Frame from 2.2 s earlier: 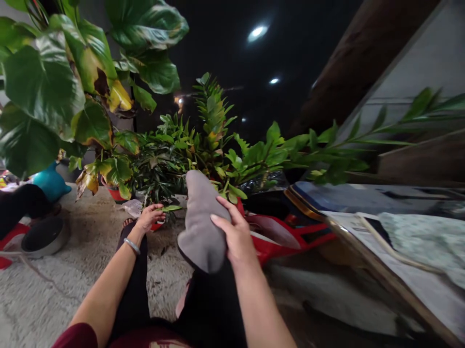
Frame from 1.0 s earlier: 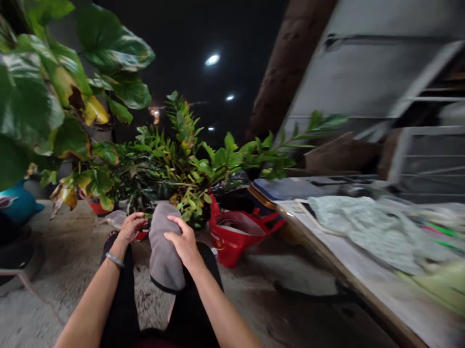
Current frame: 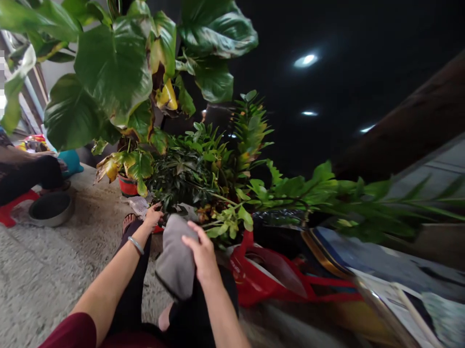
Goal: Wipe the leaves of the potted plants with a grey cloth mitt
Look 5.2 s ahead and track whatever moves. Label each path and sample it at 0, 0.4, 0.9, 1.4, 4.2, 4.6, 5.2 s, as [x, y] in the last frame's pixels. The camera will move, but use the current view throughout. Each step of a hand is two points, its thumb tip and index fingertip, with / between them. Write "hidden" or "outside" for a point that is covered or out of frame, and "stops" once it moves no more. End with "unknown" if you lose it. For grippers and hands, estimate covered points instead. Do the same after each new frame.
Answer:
grey cloth mitt: [202, 227] [197, 201] [208, 198] [225, 185] [173, 183] [202, 242] [215, 304]
left hand: [165, 215]/[165, 204] [160, 202]/[165, 205] stops

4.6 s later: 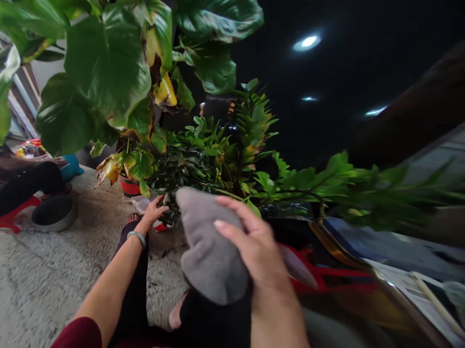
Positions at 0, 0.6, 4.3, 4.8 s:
grey cloth mitt: [212, 247] [230, 311] [152, 213] [147, 190]
left hand: [169, 207]/[167, 197] [183, 214]/[180, 210] unknown
right hand: [211, 218]/[212, 200] [249, 306]/[241, 281] [155, 202]/[156, 190] [149, 190]/[153, 178]

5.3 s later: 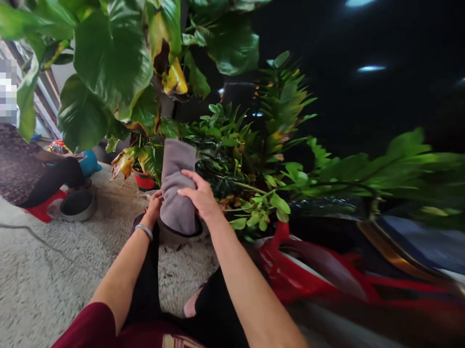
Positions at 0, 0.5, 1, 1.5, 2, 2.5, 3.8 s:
grey cloth mitt: [178, 189] [213, 200] [322, 293] [295, 310] [233, 266] [226, 249] hidden
left hand: [170, 198]/[170, 192] [186, 208]/[187, 205] [193, 207]/[193, 203] [200, 211]/[197, 203] [200, 212]/[197, 209] stops
right hand: [181, 194]/[181, 177] [213, 201]/[219, 187] [352, 282]/[355, 262] [318, 290]/[318, 267] [253, 261]/[254, 241] [240, 238]/[246, 225] unknown

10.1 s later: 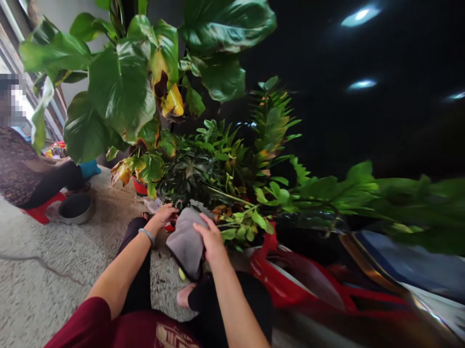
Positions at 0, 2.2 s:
grey cloth mitt: [187, 242] [197, 246]

